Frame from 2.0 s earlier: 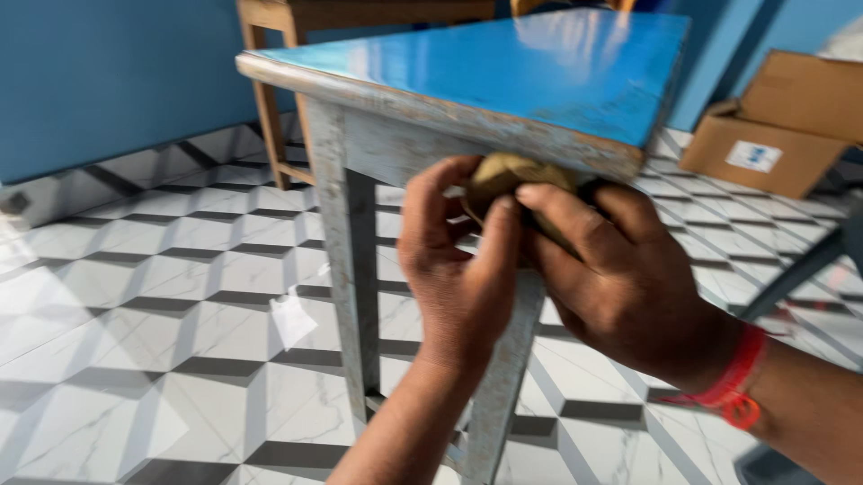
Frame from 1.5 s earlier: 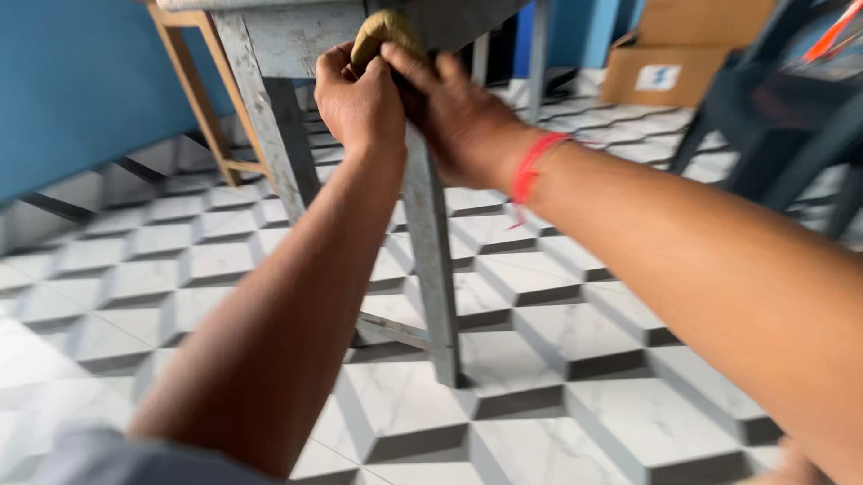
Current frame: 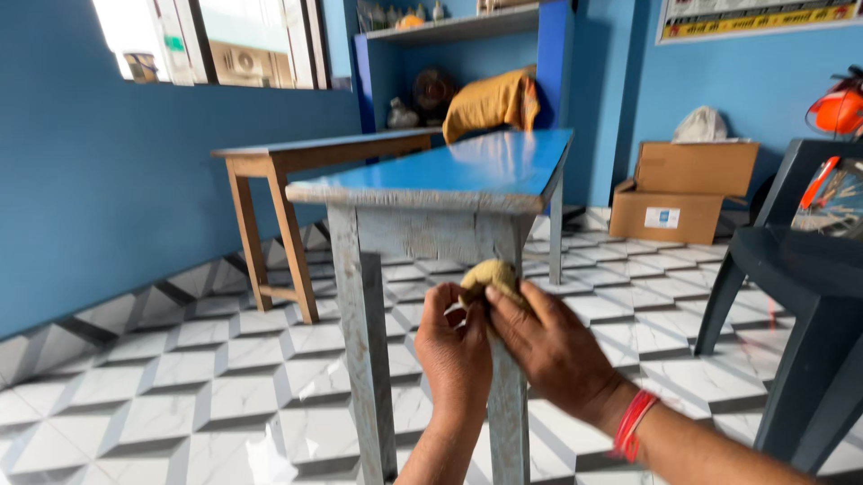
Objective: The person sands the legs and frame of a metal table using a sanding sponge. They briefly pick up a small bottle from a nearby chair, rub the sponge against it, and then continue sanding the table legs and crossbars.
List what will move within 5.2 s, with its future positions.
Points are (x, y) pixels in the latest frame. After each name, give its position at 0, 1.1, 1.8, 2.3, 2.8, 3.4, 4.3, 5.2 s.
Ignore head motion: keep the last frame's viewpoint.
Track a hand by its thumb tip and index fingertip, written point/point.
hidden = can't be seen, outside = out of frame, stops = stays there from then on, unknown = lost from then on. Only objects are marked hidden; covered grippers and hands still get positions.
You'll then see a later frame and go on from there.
yellow-brown sanding sponge: (489, 282) (468, 349) (468, 388) (465, 413) (461, 439) (457, 441) (455, 478) outside
left hand: (477, 300)/(465, 286) (486, 479)/(459, 395) outside/(476, 451) outside/(464, 442) outside/(459, 471) outside/(449, 453) outside/(451, 484) outside
right hand: (510, 332)/(489, 303) (487, 385)/(469, 361) (491, 422)/(470, 402) (474, 452)/(461, 431) outside/(460, 453) (472, 484)/(459, 455) outside/(461, 481) outside

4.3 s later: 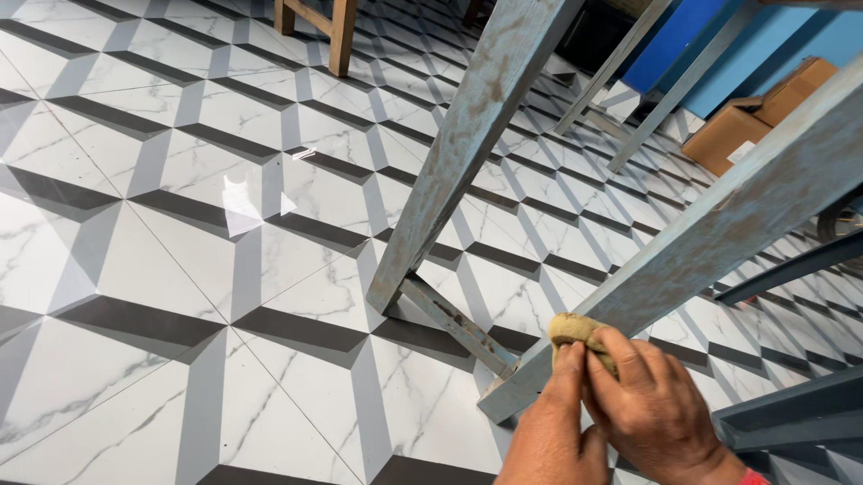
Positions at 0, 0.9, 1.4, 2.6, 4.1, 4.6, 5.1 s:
yellow-brown sanding sponge: (578, 337) (498, 386) (482, 395) (487, 404) (538, 373) (616, 322) (740, 219)
left hand: (591, 426)/(569, 341) (517, 436)/(490, 394) (466, 402)/(490, 400) (459, 404)/(488, 411) (504, 380)/(532, 380) (588, 355)/(600, 330) (729, 357)/(681, 263)
right hand: (585, 375)/(587, 344) (516, 427)/(502, 394) (498, 451)/(482, 398) (497, 446)/(477, 402) (552, 411)/(539, 378) (626, 365)/(621, 330) (755, 279)/(766, 220)

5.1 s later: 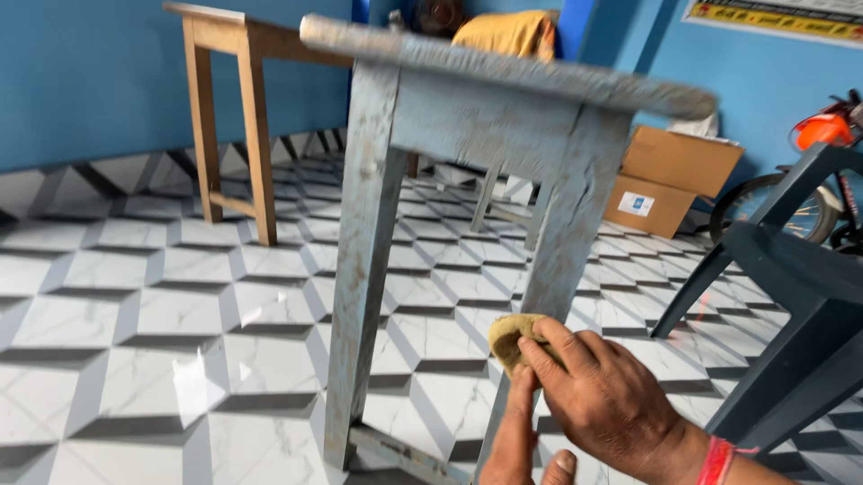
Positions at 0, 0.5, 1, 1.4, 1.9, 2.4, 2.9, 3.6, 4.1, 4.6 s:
yellow-brown sanding sponge: (519, 338) (599, 173) (579, 138) (576, 149) (589, 176) (607, 186) (528, 383) outside outside outside
left hand: (566, 444)/(517, 369) (629, 300)/(604, 196) (594, 278)/(586, 181) (596, 266)/(590, 185) (598, 294)/(597, 208) (611, 289)/(611, 213) (532, 475)/(530, 401) outside outside outside
right hand: (547, 379)/(530, 337) (618, 236)/(625, 173) (635, 207)/(625, 142) (619, 229)/(615, 153) (625, 248)/(607, 189) (627, 256)/(621, 198) (556, 428)/(540, 393) outside outside outside

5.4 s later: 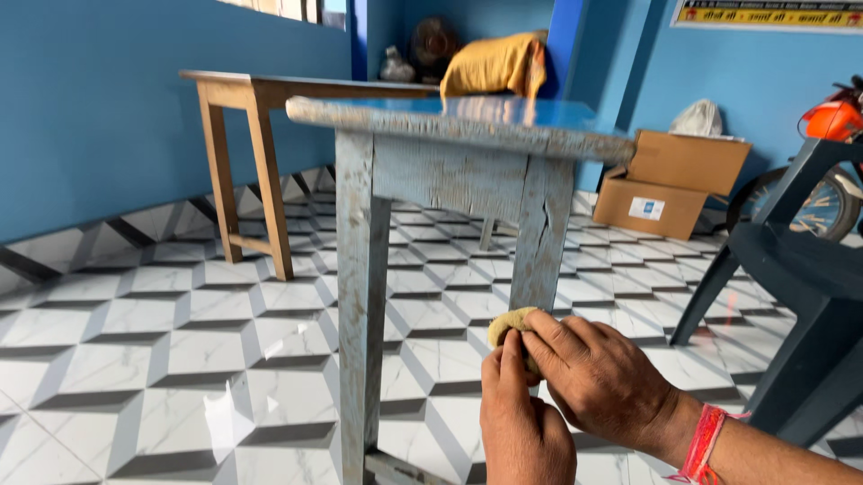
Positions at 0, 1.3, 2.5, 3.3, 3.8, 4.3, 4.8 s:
yellow-brown sanding sponge: (515, 330) (407, 167) (271, 158) (280, 297) (289, 329) (294, 401) (295, 416)
left hand: (532, 409)/(510, 335) (418, 271)/(386, 187) (331, 260)/(299, 251) (334, 321)/(309, 311) (330, 387)/(306, 374) (332, 423)/(314, 412) (333, 439)/(305, 432)
right hand: (545, 364)/(524, 330) (441, 223)/(405, 177) (299, 195)/(268, 166) (298, 319)/(279, 310) (312, 358)/(291, 345) (314, 424)/(296, 410) (318, 442)/(298, 426)

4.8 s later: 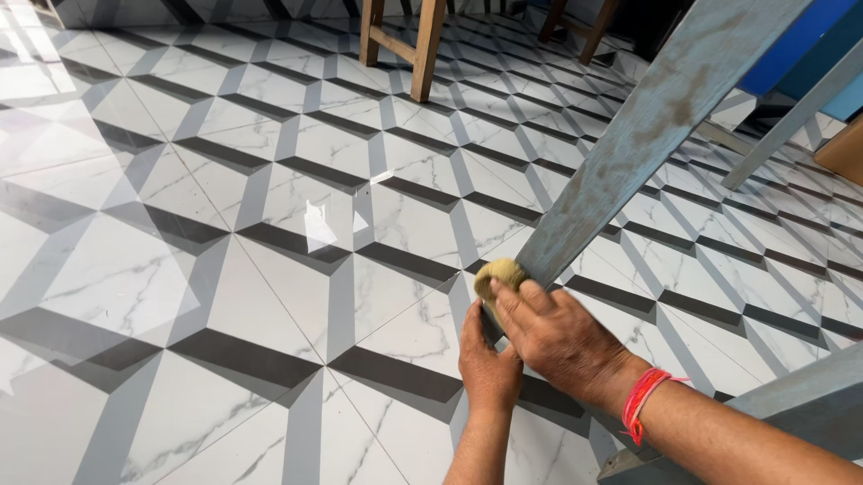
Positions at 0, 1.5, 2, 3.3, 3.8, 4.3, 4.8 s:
yellow-brown sanding sponge: (499, 280) (465, 325) (463, 322) (677, 127) outside hidden hidden
left hand: (523, 323)/(481, 299) (427, 327)/(429, 307) (435, 330)/(440, 310) (649, 143)/(619, 119) outside unknown
right hand: (523, 324)/(501, 294) (490, 367)/(482, 342) (479, 369)/(471, 346) (713, 203)/(693, 150) unknown

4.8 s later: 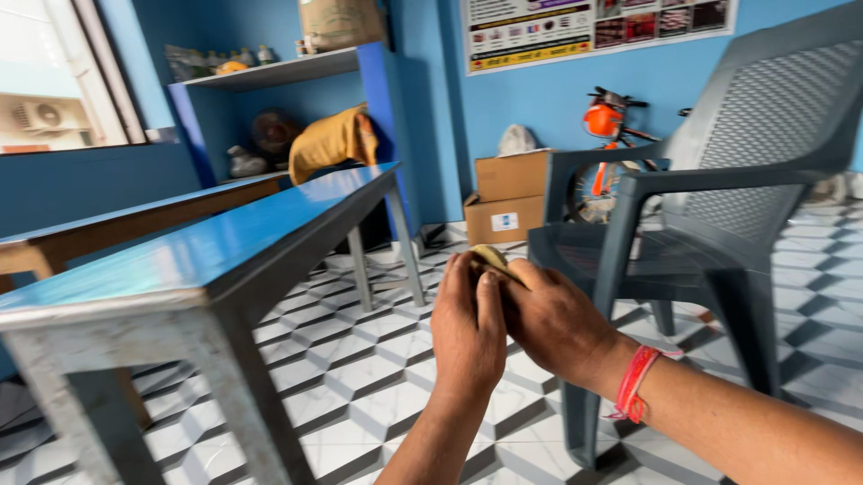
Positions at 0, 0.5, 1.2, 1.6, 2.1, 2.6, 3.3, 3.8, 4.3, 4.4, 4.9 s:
yellow-brown sanding sponge: (491, 261) hidden hidden hidden hidden (723, 295) (714, 288) (706, 287) (673, 286) (677, 289) (638, 341)
small white bottle with purple cap and red label: hidden (718, 255) (718, 255) (718, 255) (718, 255) (718, 255) (718, 255) (714, 258) (686, 251) (688, 254) (633, 289)
left hand: (483, 275)/(473, 252) (625, 276)/(612, 252) (610, 260)/(598, 254) (626, 262)/(618, 259) (766, 272)/(736, 264) (729, 288)/(712, 271) (718, 277)/(695, 272) (699, 275)/(684, 275) (673, 280)/(641, 283) (669, 286)/(639, 289) (608, 309)/(598, 305)
right hand: (505, 316)/(487, 297) (640, 285)/(638, 275) (614, 280)/(606, 237) (639, 288)/(630, 240) (796, 305)/(794, 296) (714, 267)/(769, 239) (713, 275)/(729, 278) (703, 267)/(714, 265) (676, 261)/(677, 258) (676, 265)/(674, 262) (622, 305)/(611, 290)

